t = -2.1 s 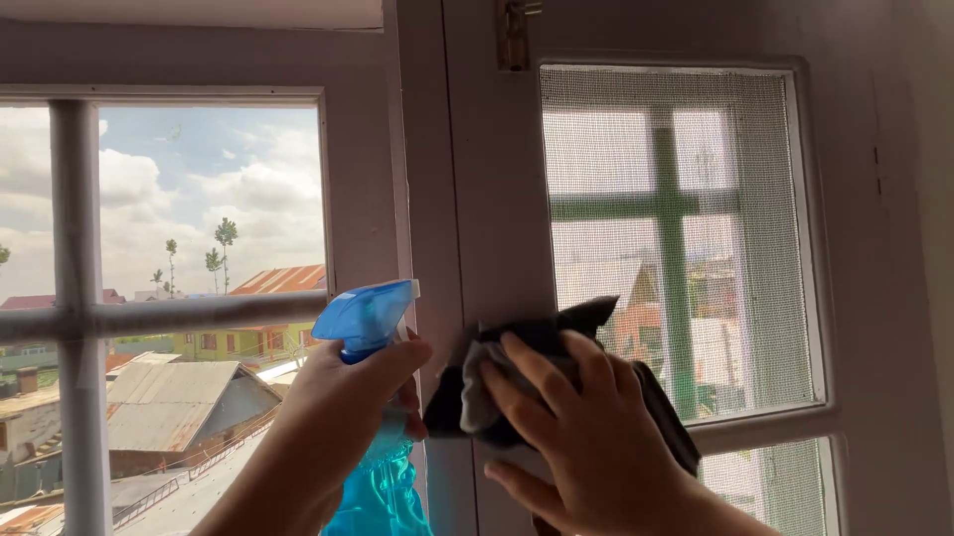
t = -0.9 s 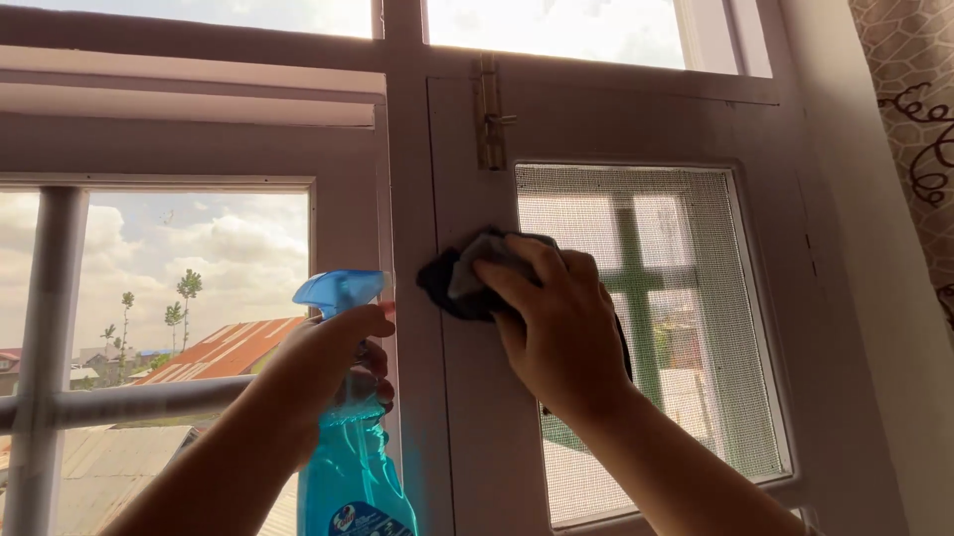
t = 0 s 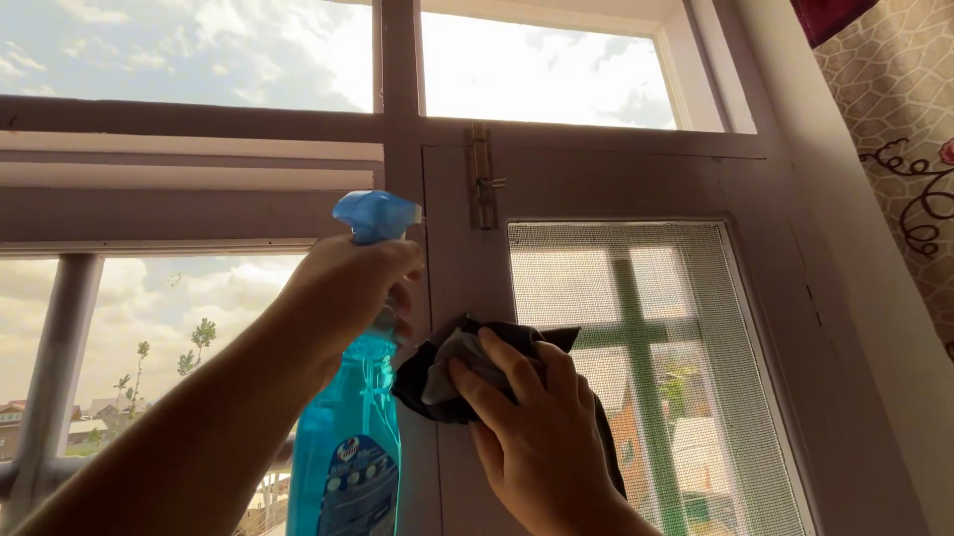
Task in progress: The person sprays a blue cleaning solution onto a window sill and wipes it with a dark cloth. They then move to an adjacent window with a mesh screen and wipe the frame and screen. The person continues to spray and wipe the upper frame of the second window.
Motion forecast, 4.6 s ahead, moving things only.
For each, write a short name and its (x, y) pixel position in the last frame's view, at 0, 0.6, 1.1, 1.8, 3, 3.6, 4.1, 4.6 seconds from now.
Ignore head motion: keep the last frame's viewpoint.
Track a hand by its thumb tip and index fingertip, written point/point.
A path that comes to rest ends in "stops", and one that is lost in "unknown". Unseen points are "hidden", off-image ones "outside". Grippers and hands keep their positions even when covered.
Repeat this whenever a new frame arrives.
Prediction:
blue spray bottle: (358, 387) (342, 412) (331, 415) (308, 348) (333, 309) (352, 272) (335, 273) (396, 277)
dark cleaning cloth: (492, 375) (483, 251) (459, 289) (447, 268) (445, 268) (469, 255) (462, 180) (499, 284)
left hand: (412, 263)/(419, 283) (395, 294)/(391, 312) (382, 321)/(386, 340) (359, 232)/(358, 247) (376, 203)/(380, 229) (397, 153)/(407, 182) (384, 154)/(392, 192) (456, 178)/(446, 192)
right hand: (477, 417)/(457, 363) (476, 277)/(466, 237) (439, 326)/(409, 283) (429, 290)/(420, 245) (397, 300)/(401, 240) (418, 272)/(410, 220) (401, 188)/(414, 153) (440, 292)/(440, 244)

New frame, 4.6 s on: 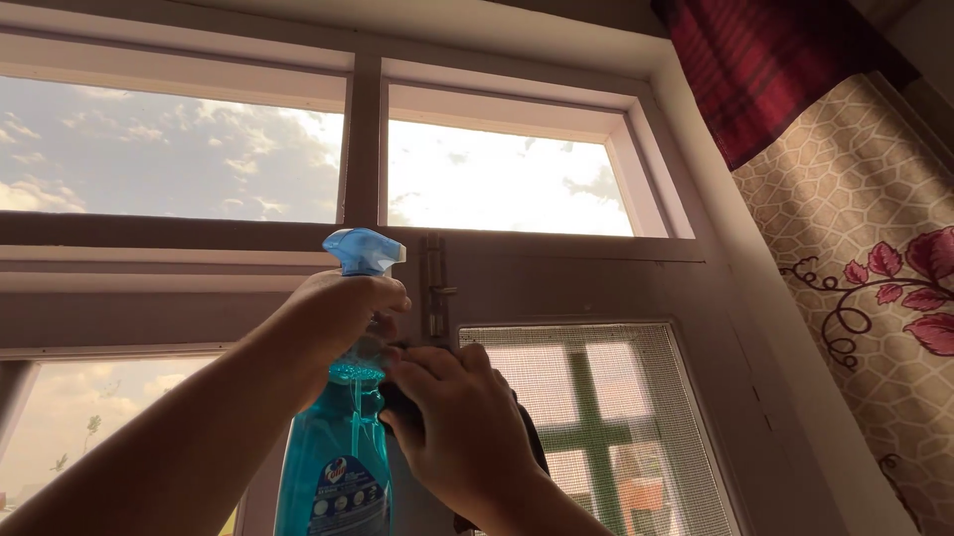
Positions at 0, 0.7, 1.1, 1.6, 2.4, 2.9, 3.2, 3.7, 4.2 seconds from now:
blue spray bottle: (343, 405) (529, 374) (540, 358) (478, 395) (475, 390) (478, 386) (476, 391) (478, 385) (480, 381)
dark cleaning cloth: (455, 402) (615, 334) (620, 329) (554, 282) (543, 280) (580, 263) (512, 271) (644, 264) (537, 246)
left hand: (408, 300)/(397, 314) (567, 293)/(565, 295) (571, 279)/(567, 284) (523, 311)/(522, 321) (514, 309)/(511, 316) (507, 304)/(512, 312) (506, 303)/(510, 314) (505, 306)/(512, 312) (509, 305)/(519, 313)
right hand: (392, 413)/(393, 363) (593, 338)/(600, 297) (598, 341)/(600, 298) (535, 272)/(542, 246) (537, 303)/(530, 270) (583, 255)/(585, 225) (528, 269)/(505, 237) (641, 252)/(651, 227) (546, 251)/(530, 219)

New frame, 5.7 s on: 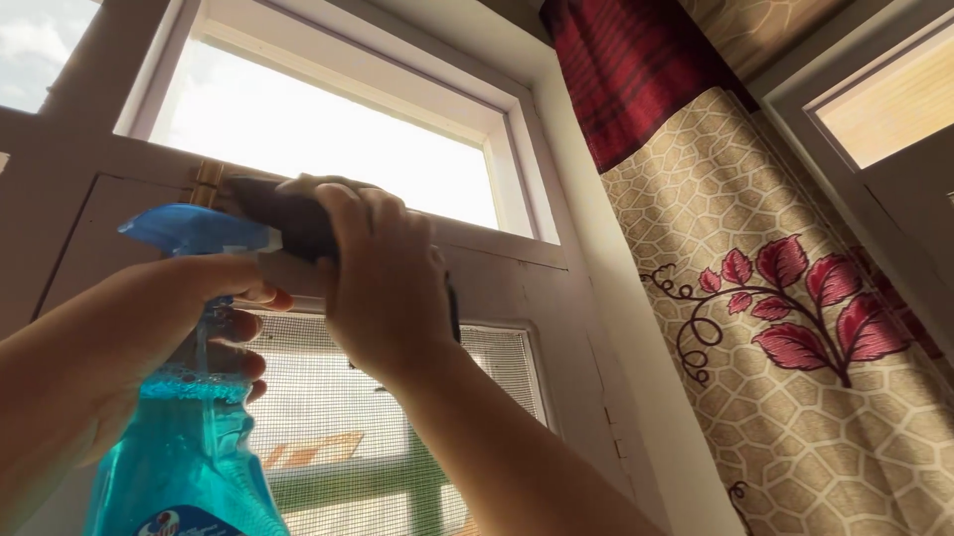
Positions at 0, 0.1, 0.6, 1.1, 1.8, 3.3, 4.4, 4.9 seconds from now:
blue spray bottle: (189, 421) (183, 422) (198, 414) (256, 439) (525, 422) (599, 495) outside outside
dark cleaning cloth: (320, 231) (319, 221) (453, 229) (568, 288) (638, 303) (635, 352) (627, 360) (656, 493)
left hand: (278, 276)/(285, 299) (273, 272)/(281, 295) (277, 272)/(299, 294) (339, 306)/(350, 329) (576, 312)/(564, 321) (632, 394)/(632, 400) (603, 432)/(592, 435) (597, 449)/(599, 466)
right hand: (338, 263)/(327, 193) (336, 252)/(320, 206) (430, 234)/(447, 193) (557, 279)/(566, 249) (616, 285)/(620, 254) (633, 342)/(623, 308) (631, 363)/(636, 330) (659, 522)/(656, 472)

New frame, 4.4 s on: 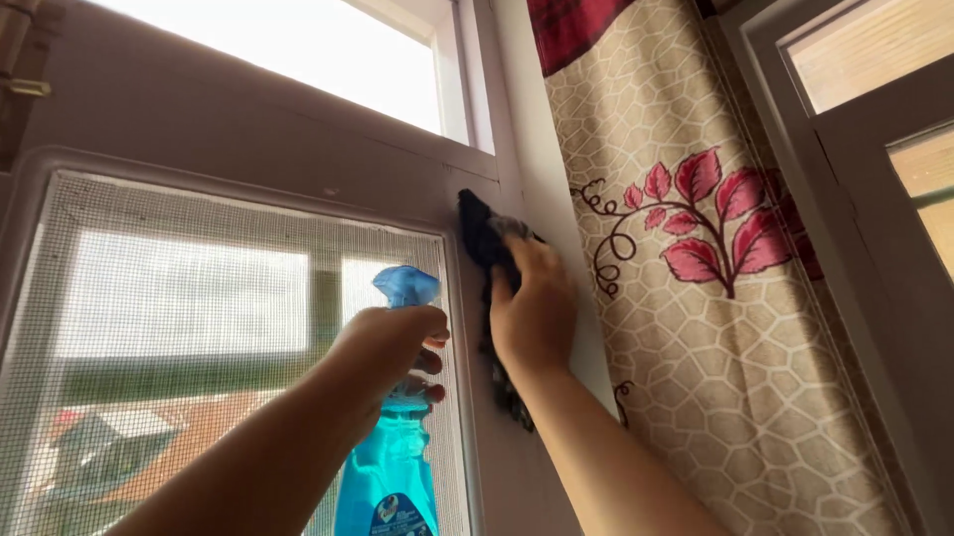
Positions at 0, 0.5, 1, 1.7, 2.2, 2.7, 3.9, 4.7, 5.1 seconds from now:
blue spray bottle: (392, 435) (379, 462) (385, 472) outside outside outside outside outside outside
dark cleaning cloth: (495, 275) (489, 397) (487, 336) outside outside outside (514, 473) outside outside
left hand: (444, 338)/(440, 342) (430, 353)/(435, 369) (436, 355)/(441, 362) (493, 433)/(500, 431) (496, 502)/(501, 514) (494, 508)/(499, 520) outside outside outside
right hand: (499, 279)/(509, 247) (488, 422)/(492, 378) (481, 359)/(485, 314) outside outside outside (498, 486)/(515, 433) outside/(524, 511) outside

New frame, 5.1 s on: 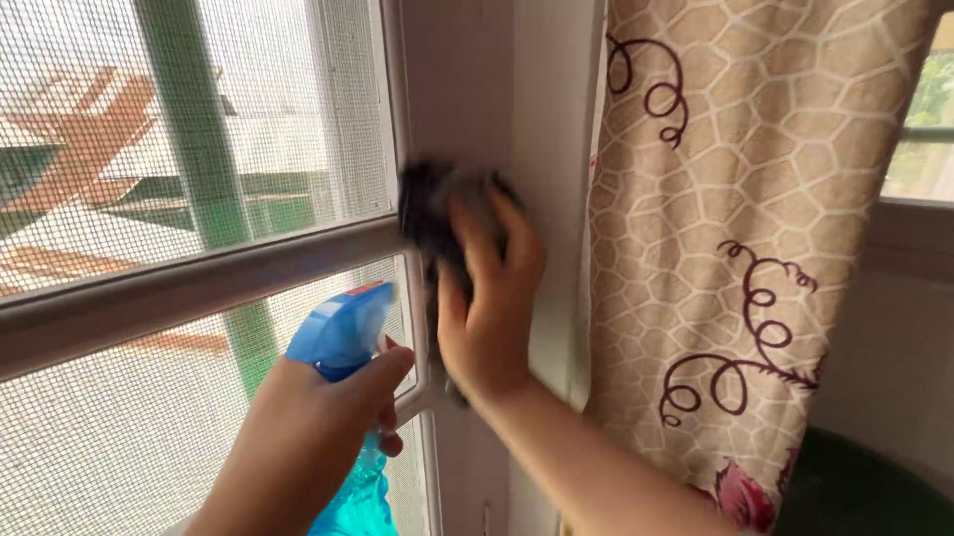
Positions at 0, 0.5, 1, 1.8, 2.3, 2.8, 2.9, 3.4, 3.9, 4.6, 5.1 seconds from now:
blue spray bottle: (349, 469) (363, 487) (365, 521) outside outside outside outside outside outside outside outside
dark cleaning cloth: (452, 231) (464, 246) (455, 390) (457, 508) (456, 389) outside (463, 529) outside outside outside outside
left hand: (405, 359)/(400, 382) (407, 394)/(409, 389) (406, 439)/(413, 438) (411, 480)/(409, 496) outside outside outside outside outside outside outside
right hand: (449, 256)/(460, 198) (464, 271)/(470, 221) (447, 419)/(454, 375) (452, 516)/(472, 477) (453, 413)/(467, 371) outside/(485, 513) outside/(478, 499) outside outside outside outside

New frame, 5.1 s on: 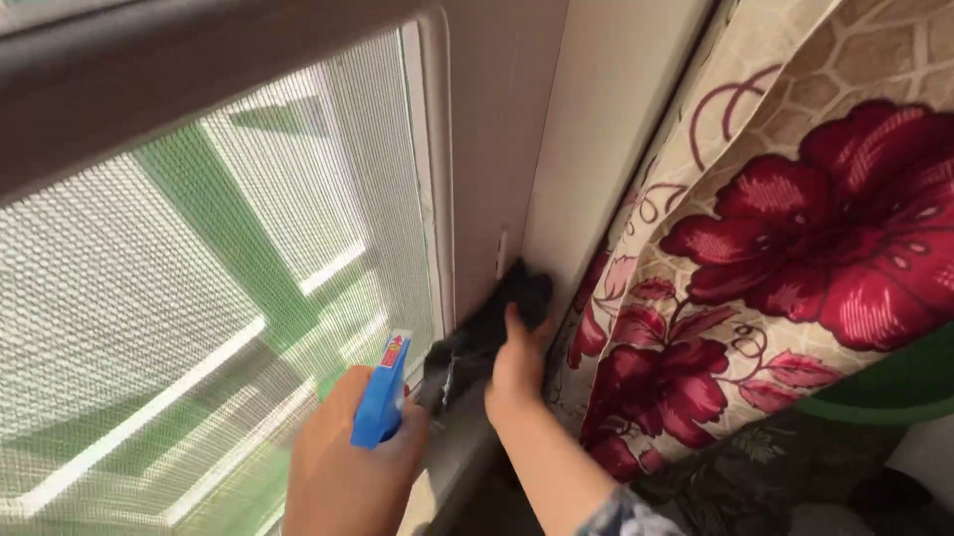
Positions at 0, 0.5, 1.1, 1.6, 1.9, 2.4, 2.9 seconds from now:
blue spray bottle: (373, 450) (313, 504) (300, 530) outside outside outside outside
dark cleaning cloth: (489, 328) (420, 405) (390, 446) (377, 440) (361, 456) (319, 504) (336, 461)
left hand: (397, 411)/(386, 431) (361, 456)/(358, 450) (332, 489)/(317, 505) (274, 535)/outside outside outside outside
right hand: (510, 312)/(540, 305) (408, 414)/(444, 381) (367, 464)/(420, 425) (354, 458)/(386, 429) (348, 452)/(376, 436) (293, 519)/(331, 490) (335, 429)/(388, 407)

